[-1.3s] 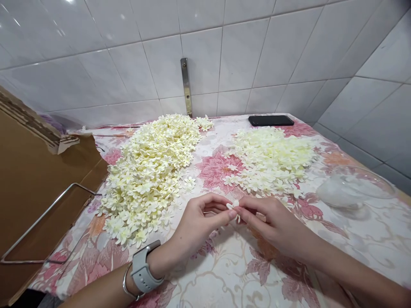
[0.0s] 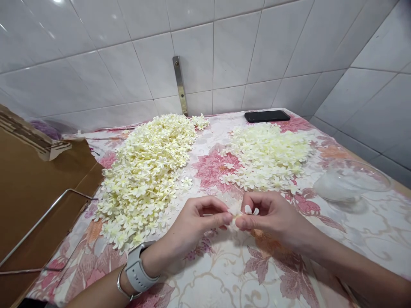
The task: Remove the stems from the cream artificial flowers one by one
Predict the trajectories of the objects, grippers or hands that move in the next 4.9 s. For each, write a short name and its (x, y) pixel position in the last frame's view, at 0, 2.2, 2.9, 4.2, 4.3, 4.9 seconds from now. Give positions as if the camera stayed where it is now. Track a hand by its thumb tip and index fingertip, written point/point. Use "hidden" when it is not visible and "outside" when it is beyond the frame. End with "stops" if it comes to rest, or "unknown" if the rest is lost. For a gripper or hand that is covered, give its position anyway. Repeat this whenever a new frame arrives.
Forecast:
stack of cream artificial flowers: (186, 182) (191, 177) (200, 185) (240, 192) (241, 195) (229, 211)
left hand: (235, 214)/(229, 215) (198, 176)/(197, 167) (203, 185)/(205, 180) (212, 179)/(214, 173) (210, 185)/(213, 179) (206, 189)/(210, 183)
right hand: (230, 218)/(249, 223) (348, 167)/(353, 169) (286, 165)/(282, 168) (233, 187)/(230, 193) (231, 190)/(230, 200) (225, 206)/(219, 215)

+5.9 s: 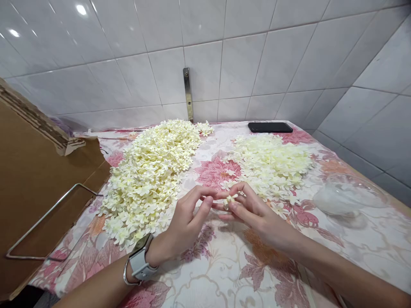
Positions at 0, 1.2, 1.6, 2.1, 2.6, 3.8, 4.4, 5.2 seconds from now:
stack of cream artificial flowers: (230, 201) (229, 203) (229, 205) (229, 198) (234, 206) (218, 205) (217, 203) (223, 202)
cream artificial flower: hidden hidden hidden hidden hidden (235, 195) (251, 187) hidden
left hand: (211, 198)/(220, 198) (212, 195)/(218, 197) (212, 196)/(219, 196) (215, 197)/(222, 198) (212, 194)/(217, 195) (226, 213)/(226, 202) (223, 207)/(220, 206) (226, 207)/(225, 205)
right hand: (228, 197)/(227, 196) (227, 200)/(220, 196) (225, 204)/(217, 206) (226, 197)/(217, 199) (224, 206)/(244, 224) (232, 191)/(228, 187) (256, 186)/(242, 174) (227, 206)/(238, 220)

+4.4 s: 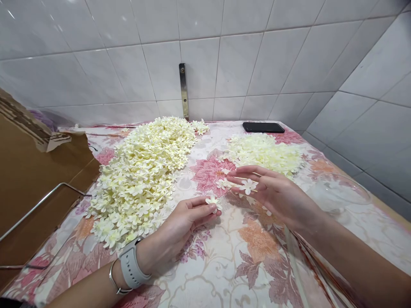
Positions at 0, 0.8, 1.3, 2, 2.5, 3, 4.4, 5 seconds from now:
stack of cream artificial flowers: (214, 202) (220, 201) (213, 195) (218, 201) (219, 203) (214, 198) (223, 203) (216, 197)
left hand: (220, 206)/(216, 206) (223, 206)/(222, 205) (217, 200)/(216, 202) (224, 205)/(225, 210) (223, 206)/(224, 215) (218, 200)/(218, 210) (222, 206)/(228, 213) (221, 206)/(216, 202)
right hand: (253, 185)/(239, 173) (223, 205)/(234, 219) (231, 190)/(241, 208) (223, 204)/(232, 221) (221, 207)/(232, 219) (240, 184)/(258, 201) (224, 205)/(244, 220) (235, 188)/(257, 205)

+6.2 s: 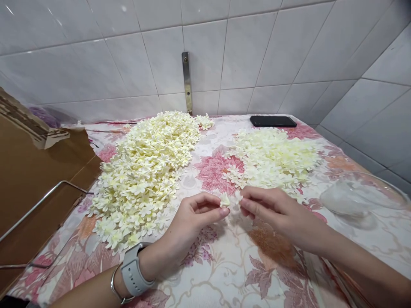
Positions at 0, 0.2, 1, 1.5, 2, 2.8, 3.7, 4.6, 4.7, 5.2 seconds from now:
stack of cream artificial flowers: (225, 200) (224, 202) (228, 206) (225, 203) (231, 208) (232, 205) (231, 205) (230, 207) (230, 207) (233, 213)
left hand: (233, 210)/(222, 207) (236, 213)/(224, 208) (239, 221)/(230, 217) (233, 212)/(225, 210) (237, 218)/(231, 217) (236, 216)/(232, 215) (229, 208)/(234, 218) (234, 211)/(229, 209) (235, 212)/(231, 209) (233, 211)/(227, 214)
right hand: (241, 197)/(255, 215) (244, 191)/(262, 207) (230, 212)/(238, 229) (241, 201)/(256, 220) (232, 212)/(243, 229) (235, 206)/(243, 222) (230, 208)/(227, 206) (233, 209)/(241, 222) (234, 208)/(238, 223) (227, 219)/(235, 228)

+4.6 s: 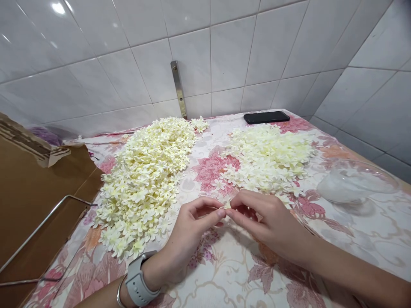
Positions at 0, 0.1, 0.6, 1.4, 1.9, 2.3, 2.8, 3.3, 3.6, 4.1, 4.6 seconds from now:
stack of cream artificial flowers: (227, 206) (227, 206) (229, 212) (219, 202) (227, 206) (220, 205) (227, 208) (227, 214) (218, 204) (231, 212) (230, 212)
left hand: (230, 210)/(226, 208) (231, 211)/(227, 208) (229, 210)/(224, 213) (219, 201)/(217, 203) (229, 210)/(224, 208) (222, 204)/(217, 205) (229, 213)/(222, 207) (229, 214)/(221, 206) (221, 204)/(213, 197) (229, 214)/(220, 202) (231, 213)/(221, 202)
right hand: (230, 208)/(238, 220) (230, 207)/(235, 222) (224, 218)/(233, 227) (240, 182)/(243, 168) (227, 209)/(240, 223) (244, 177)/(252, 168) (230, 209)/(229, 197) (227, 217)/(231, 202) (233, 202)/(234, 196) (232, 212)/(225, 203) (226, 220)/(227, 209)

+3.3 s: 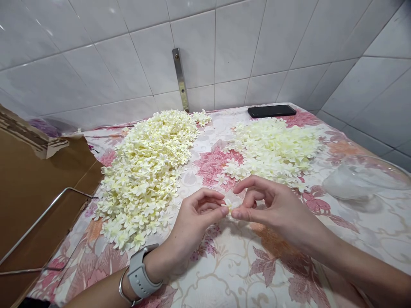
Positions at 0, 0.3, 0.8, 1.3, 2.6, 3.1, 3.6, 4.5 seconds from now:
stack of cream artificial flowers: (230, 208) (221, 198) (234, 206) (233, 206) hidden hidden hidden hidden
left hand: (233, 208)/(224, 200) (223, 198)/(215, 191) (233, 208)/(223, 196) (234, 208)/(224, 196) (198, 299)/(239, 298) unknown
right hand: (230, 211)/(234, 196) (237, 196)/(237, 191) (235, 206)/(228, 198) (229, 215)/(230, 204) (226, 193)/(220, 185) (234, 175)/(228, 174) (188, 180)/(186, 171) (234, 152)/(229, 144)

